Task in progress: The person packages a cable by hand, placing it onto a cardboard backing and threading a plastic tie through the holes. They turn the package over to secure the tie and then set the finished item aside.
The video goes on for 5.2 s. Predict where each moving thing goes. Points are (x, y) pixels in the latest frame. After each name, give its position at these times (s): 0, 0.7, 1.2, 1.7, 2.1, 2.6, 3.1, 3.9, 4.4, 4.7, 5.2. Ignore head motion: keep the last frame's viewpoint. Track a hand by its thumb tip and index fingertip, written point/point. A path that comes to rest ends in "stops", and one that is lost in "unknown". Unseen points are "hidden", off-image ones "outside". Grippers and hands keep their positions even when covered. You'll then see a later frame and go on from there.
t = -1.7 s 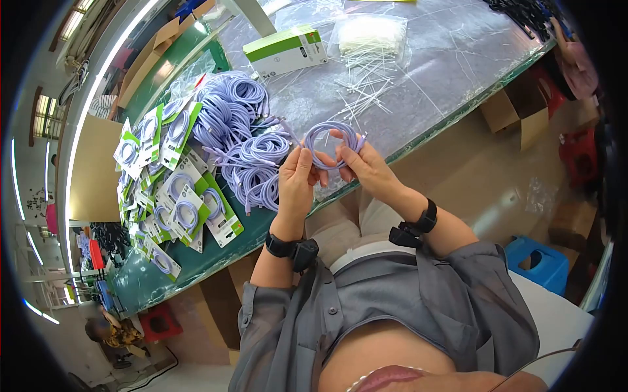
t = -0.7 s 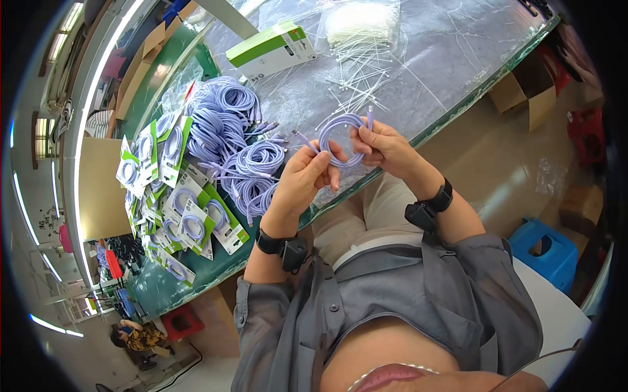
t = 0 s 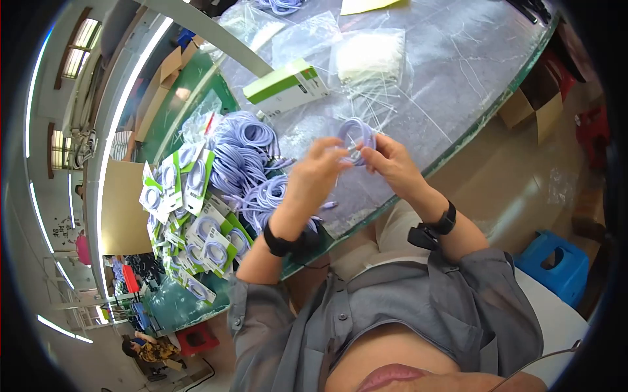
coiled lavender USB cable: (356, 141) (346, 114) (309, 116) (324, 128) (335, 200) (321, 216) (310, 210) (314, 206) (314, 186) (312, 192) (286, 191)
green and white backing card: (290, 94) (289, 87) (284, 130) (301, 153) (328, 182) (324, 198) (321, 195) (325, 195) (322, 188) (317, 195) (299, 198)
left hand: (339, 161)/(336, 149) (271, 86)/(264, 76) (266, 116)/(267, 114) (273, 170)/(278, 148) (337, 224)/(334, 215) (315, 222)/(319, 209) (308, 224)/(307, 206) (309, 220)/(327, 209) (312, 206)/(326, 199) (309, 208)/(320, 199) (283, 207)/(293, 202)
right hand: (363, 151)/(357, 148) (360, 125)/(353, 126) (321, 129)/(315, 127) (345, 145)/(339, 149) (355, 229)/(347, 225) (354, 249)/(350, 229) (326, 247)/(306, 232) (338, 231)/(326, 226) (342, 206)/(327, 203) (335, 217)/(323, 208) (373, 137)/(374, 137)

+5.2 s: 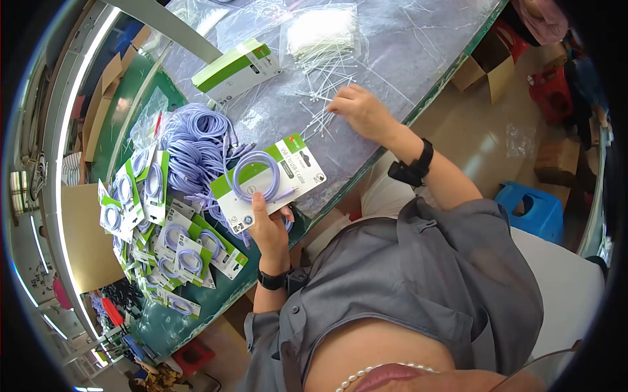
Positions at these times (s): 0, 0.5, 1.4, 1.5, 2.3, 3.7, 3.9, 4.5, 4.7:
coiled lavender USB cable: (255, 176) (259, 175) (250, 137) (260, 129) (284, 114) (296, 118) (300, 119) (321, 130) (318, 135)
green and white backing card: (269, 182) (272, 182) (275, 137) (285, 131) (310, 117) (319, 118) (324, 120) (319, 135) (317, 137)
white plastic zip tie: hidden (324, 113) (382, 111) (390, 121) (330, 145) (328, 152) (330, 154) (336, 158) (330, 161)
left hand: (256, 194)/(264, 186) (259, 192)/(270, 185) (247, 157)/(258, 147) (255, 149)/(265, 140) (276, 133)/(294, 125) (287, 136)/(306, 129) (291, 139)/(308, 128) (315, 157)/(317, 137) (312, 162)/(316, 141)
right hand: (337, 108)/(338, 107) (324, 110)/(334, 108) (370, 82)/(366, 78) (386, 94)/(383, 90) (341, 147)/(342, 142) (336, 151)/(335, 143) (335, 148)/(331, 132) (356, 162)/(342, 150) (351, 168)/(336, 156)

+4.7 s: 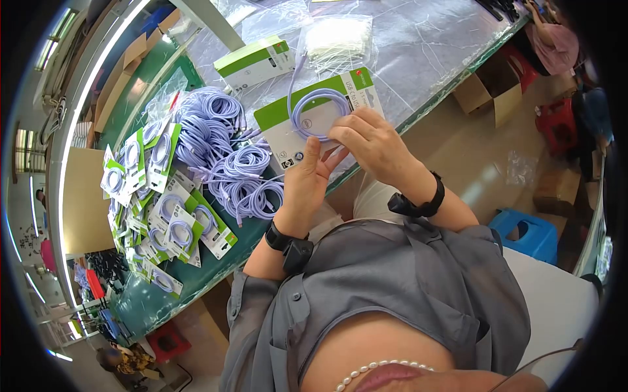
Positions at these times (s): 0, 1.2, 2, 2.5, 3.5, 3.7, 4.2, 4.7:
coiled lavender USB cable: (320, 115) (400, 162) (441, 193) (400, 150) (338, 108) (340, 108) (341, 108) (348, 113)
green and white backing card: (319, 118) (364, 156) (382, 170) (367, 144) (324, 106) (324, 106) (323, 106) (325, 118)
white plastic zip tie: (328, 138) hidden hidden hidden (351, 125) (348, 127) (343, 129) (350, 135)
left hand: (312, 138)/(318, 122) (348, 168)/(347, 150) (348, 175)/(367, 163) (342, 154)/(354, 136) (330, 133)/(305, 109) (331, 133)/(307, 111) (332, 135)/(310, 112) (337, 142)/(326, 129)
right hand: (346, 147)/(333, 133) (343, 171)/(333, 146) (366, 173)/(342, 147) (364, 174)/(354, 156) (365, 131)/(364, 124) stops

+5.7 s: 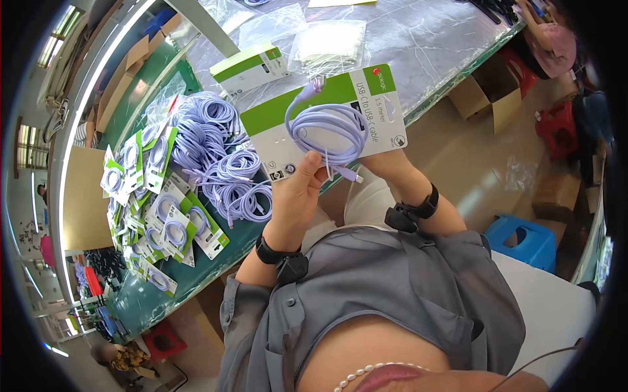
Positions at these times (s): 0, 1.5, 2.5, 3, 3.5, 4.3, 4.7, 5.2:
coiled lavender USB cable: (329, 133) (309, 131) (295, 134) (292, 139) (320, 168) (317, 137) (323, 144) (298, 145)
green and white backing card: (325, 122) (314, 130) (289, 137) (289, 144) (320, 163) (310, 137) (312, 146) (294, 146)
white plastic zip tie: (327, 165) (310, 158) (307, 157) (302, 159) (341, 169) (316, 114) (318, 125) (291, 127)
left hand: (311, 156)/(307, 134) (292, 158)/(289, 138) (295, 157)/(290, 141) (305, 171)/(300, 152) (291, 172)/(297, 148) (299, 157)/(303, 146) (313, 166)/(315, 154) (290, 166)/(287, 156)
right hand: (346, 134)/(350, 112) (322, 141)/(320, 118) (323, 160)/(313, 150) (332, 113)/(328, 95) (323, 121)/(308, 108) (334, 162)/(318, 149) (335, 163)/(325, 156) (369, 120)/(377, 115)

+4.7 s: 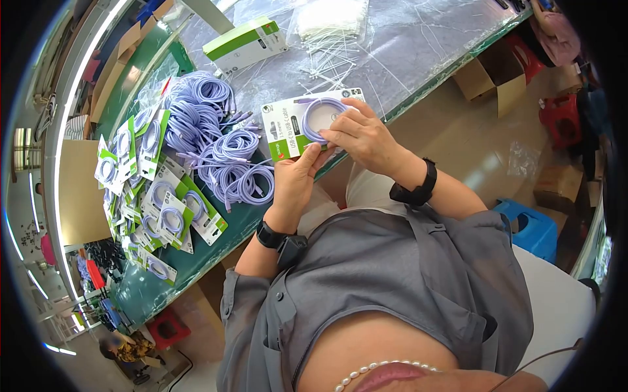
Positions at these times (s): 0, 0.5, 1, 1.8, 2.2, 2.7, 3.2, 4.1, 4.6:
coiled lavender USB cable: (326, 121) (299, 122) (294, 99) (292, 99) (290, 101) (288, 103) (317, 101) (308, 99) (350, 123)
green and white backing card: (314, 123) (294, 124) (305, 94) (302, 89) (284, 85) (298, 88) (328, 95) (297, 101) (327, 121)
white plastic zip tie: (320, 101) (290, 103) (287, 81) hidden hidden hidden (305, 79) (293, 78) hidden
white plastic zip tie: hidden (376, 90) (352, 116) (309, 121) (306, 123) (308, 121) (317, 136) (314, 135) (316, 110)
left hand: (315, 144)/(316, 132) (289, 145)/(286, 134) (279, 125)/(290, 119) (274, 123)/(290, 119) (283, 128)/(287, 122) (287, 128)/(294, 124) (299, 128)/(315, 118) (298, 129)/(300, 114) (315, 138)/(304, 124)
right hand: (339, 142)/(328, 134) (374, 96)/(383, 91) (362, 112)/(364, 108) (332, 121)/(333, 119) (329, 124)/(332, 120) (329, 123)/(332, 118) (342, 126)/(337, 111) (338, 120)/(338, 99) (333, 125)/(332, 120)

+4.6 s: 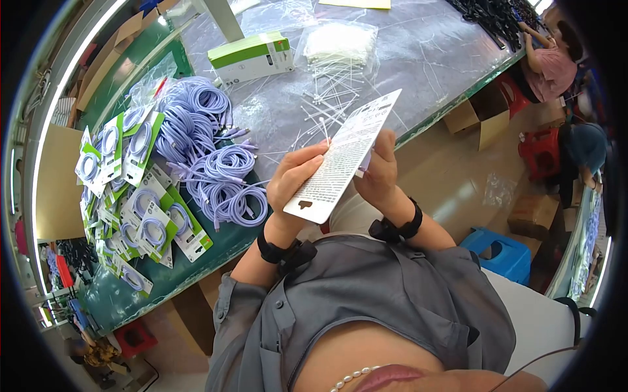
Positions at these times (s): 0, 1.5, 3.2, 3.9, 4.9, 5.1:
coiled lavender USB cable: (366, 162) (334, 135) (332, 142) (332, 139) (334, 146) (334, 154)
green and white backing card: (343, 157) (315, 136) (316, 140) (325, 139) (326, 143) (325, 147)
white plastic zip tie: hidden (336, 110) (328, 114) (329, 115) (337, 123) (342, 134)
white plastic zip tie: (329, 142) (338, 151) (333, 173) (333, 161) (331, 168) (329, 173)
left hand: (329, 171)/(321, 157) (313, 167)/(307, 154) (307, 171)/(311, 155) (309, 164)/(323, 155) (328, 167)/(326, 155) (328, 173)/(326, 162)
right hand: (342, 158)/(344, 154) (358, 160)/(357, 153) (381, 149)/(387, 140) (355, 148)/(358, 124) (368, 144)/(379, 116) (395, 128)/(381, 114)

